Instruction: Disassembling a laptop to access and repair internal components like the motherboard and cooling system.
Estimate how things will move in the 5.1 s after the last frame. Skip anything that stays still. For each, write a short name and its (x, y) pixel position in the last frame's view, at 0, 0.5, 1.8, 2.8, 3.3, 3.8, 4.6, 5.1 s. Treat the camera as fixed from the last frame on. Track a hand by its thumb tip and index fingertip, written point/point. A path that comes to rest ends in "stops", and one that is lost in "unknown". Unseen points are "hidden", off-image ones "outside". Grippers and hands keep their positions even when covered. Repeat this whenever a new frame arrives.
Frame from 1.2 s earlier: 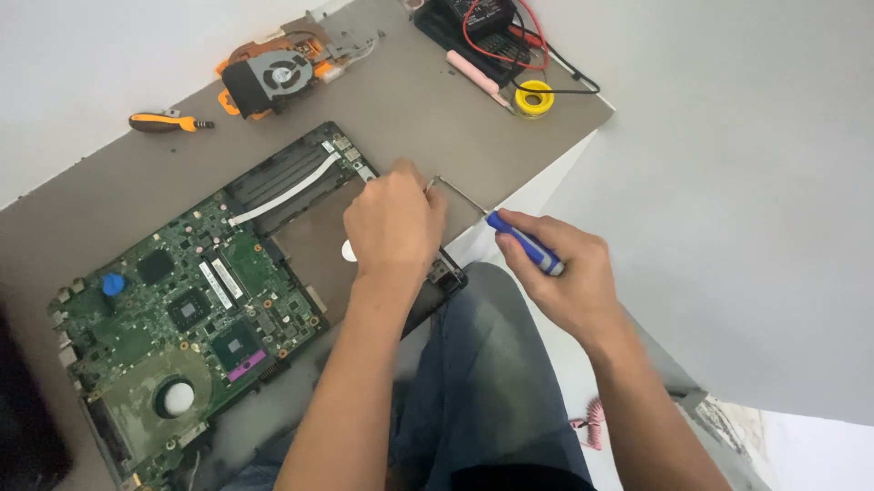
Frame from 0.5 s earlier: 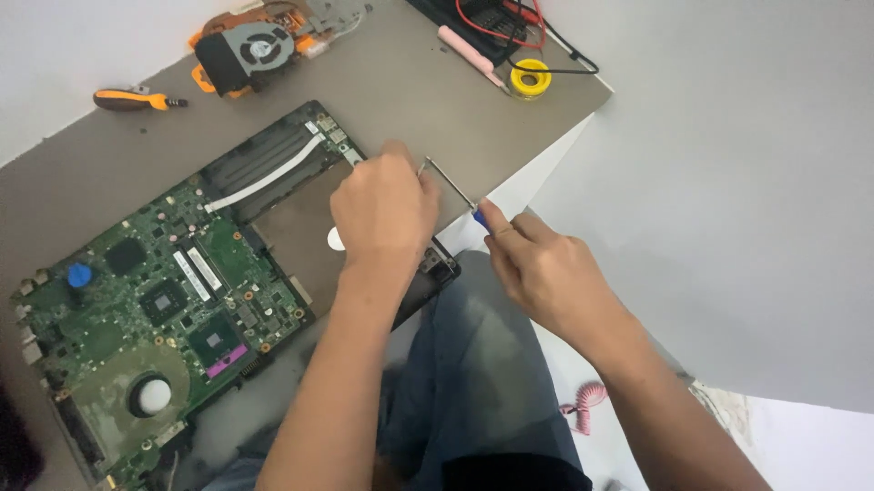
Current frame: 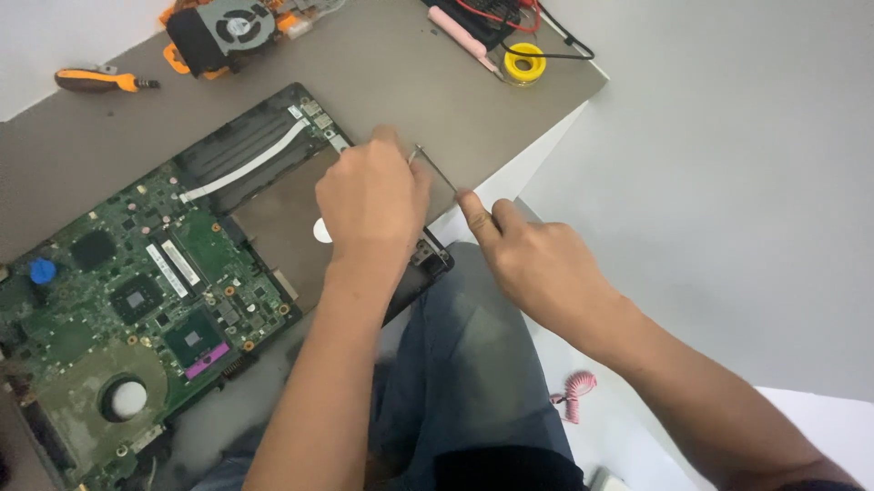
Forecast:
blue-handled screwdriver: (457, 195) (474, 208) (515, 215) (435, 121) (425, 148) stops
small metal tweezers: (412, 155) (413, 158) (414, 157) (380, 377) (410, 482) outside outside outside
left hand: (405, 165)/(395, 171) (404, 166)/(395, 171) (409, 162)/(399, 164) (364, 412)/(375, 427) outside outside outside outside
right hand: (502, 238)/(473, 201) (508, 241)/(463, 204) (506, 238)/(510, 190) (432, 175)/(450, 116) (482, 277)/(448, 259) outside outside outside

